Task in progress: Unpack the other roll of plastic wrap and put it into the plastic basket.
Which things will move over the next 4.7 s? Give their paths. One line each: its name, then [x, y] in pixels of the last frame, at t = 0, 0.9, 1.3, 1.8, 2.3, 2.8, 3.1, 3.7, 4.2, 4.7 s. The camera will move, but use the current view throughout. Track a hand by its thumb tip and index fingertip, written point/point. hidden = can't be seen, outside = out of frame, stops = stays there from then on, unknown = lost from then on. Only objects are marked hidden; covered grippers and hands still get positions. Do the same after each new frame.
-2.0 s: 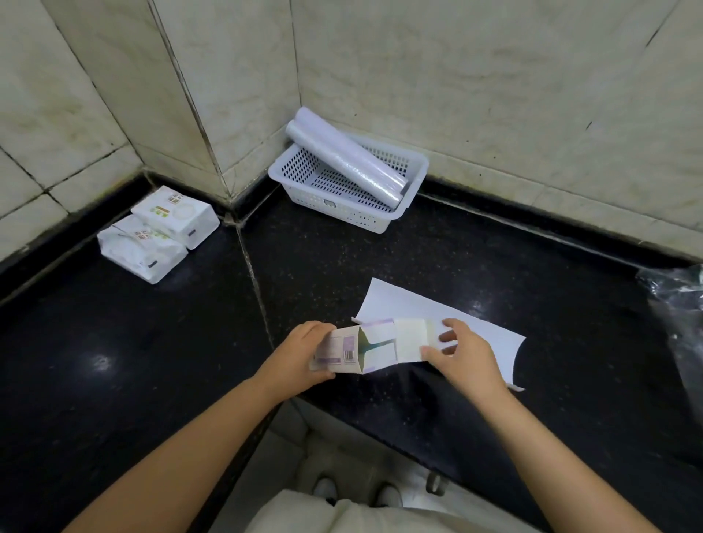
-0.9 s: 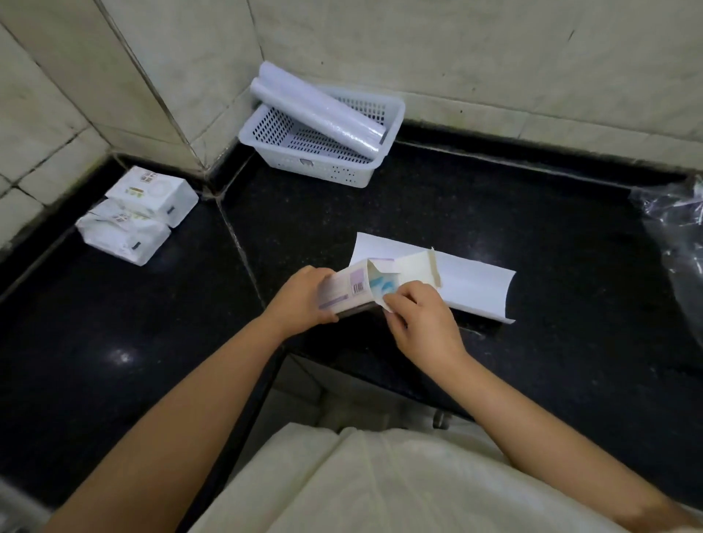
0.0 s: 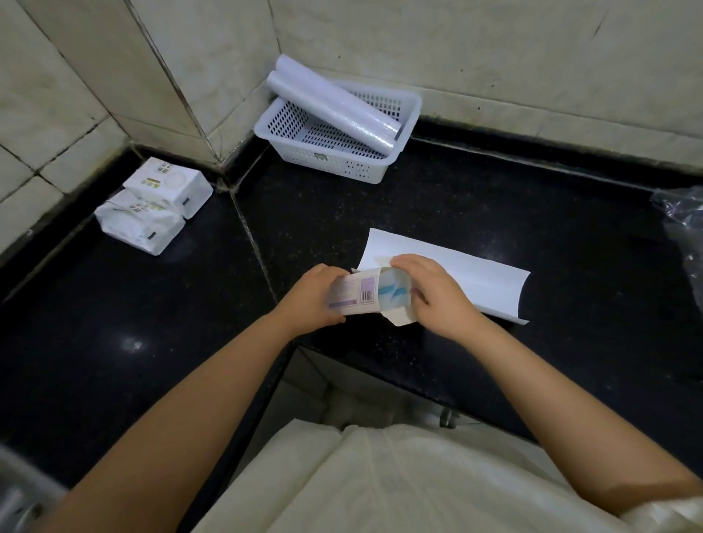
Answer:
white and purple cardboard box: [357, 293] [359, 303] [358, 304] [362, 304] [380, 308] [384, 331] [383, 332] [370, 311] [356, 308] [356, 308]
small translucent plastic wrap roll: [393, 290] [390, 314] [390, 314] [396, 315] hidden hidden hidden [421, 346] [464, 289] [390, 227]
left hand: [345, 318]/[347, 273] [339, 319]/[352, 279] [338, 318]/[352, 285] [345, 319]/[359, 281] [359, 319]/[378, 284] [370, 320]/[387, 305] [372, 321]/[389, 303] [357, 307]/[374, 287] [386, 288]/[396, 228] [365, 245]/[375, 215]
right hand: [419, 288]/[392, 259] [386, 324]/[370, 294] [378, 322]/[374, 294] [382, 321]/[387, 298] [408, 329]/[422, 323] [409, 363]/[413, 367] [412, 357]/[416, 346] [435, 385]/[459, 391] [509, 309]/[537, 323] [430, 220]/[422, 218]

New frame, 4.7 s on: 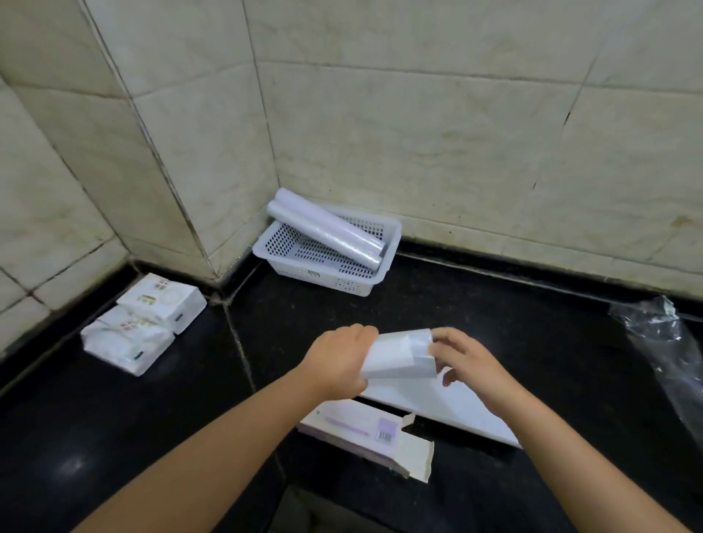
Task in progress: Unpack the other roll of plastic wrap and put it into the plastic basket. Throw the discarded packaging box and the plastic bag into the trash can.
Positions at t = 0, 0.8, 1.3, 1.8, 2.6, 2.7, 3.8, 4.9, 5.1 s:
white and purple cardboard box: [357, 430] [357, 430] [357, 430] [357, 430] [357, 430] [357, 430] [357, 430] [488, 398] [569, 420]
small translucent plastic wrap roll: [387, 355] [334, 289] [368, 239] [348, 248] [307, 272] [310, 271] hidden hidden hidden
printed paper label sleeve: [439, 404] [439, 404] [439, 404] [439, 404] [439, 404] [439, 404] [439, 404] [597, 360] [689, 433]
translucent plastic pack with blue stripe: hidden [300, 248] [316, 266] [310, 269] [296, 238] [299, 245] [310, 260] stops
left hand: [363, 373]/[371, 342] [307, 290]/[311, 288] [312, 263]/[316, 264] [302, 265]/[306, 269] [281, 231]/[289, 230] [286, 238]/[293, 235] [337, 306]/[348, 300] [508, 432]/[490, 387] [588, 449]/[568, 406]
right hand: [424, 350]/[416, 348] [354, 299]/[346, 283] [386, 251]/[381, 244] [368, 252]/[365, 244] [323, 283]/[318, 261] [326, 282]/[327, 269] [388, 285]/[382, 282] [668, 429]/[670, 443] outside

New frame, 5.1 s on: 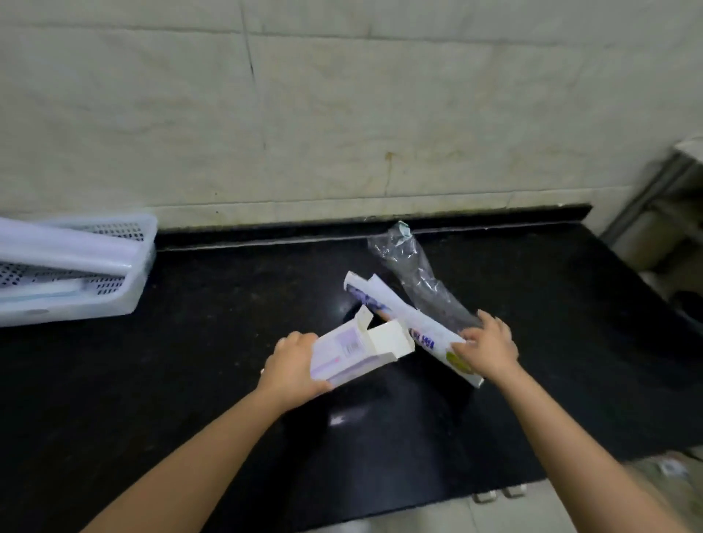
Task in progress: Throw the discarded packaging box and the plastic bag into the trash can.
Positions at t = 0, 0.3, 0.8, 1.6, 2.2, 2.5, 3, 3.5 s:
white and purple cardboard box: [338, 355] [358, 325] [373, 316] [539, 369] hidden hidden hidden outside
printed paper label sleeve: [415, 326] [439, 339] [441, 328] [589, 442] hidden hidden hidden outside
clear plastic bag: [423, 280] [431, 280] [412, 279] [564, 396] hidden hidden hidden outside
left hand: [331, 380]/[317, 348] [357, 344]/[343, 315] [368, 332]/[360, 304] [534, 381]/[533, 349] unknown
right hand: [453, 343]/[450, 346] [471, 356]/[472, 365] [464, 326]/[459, 323] [665, 477]/[671, 492] unknown

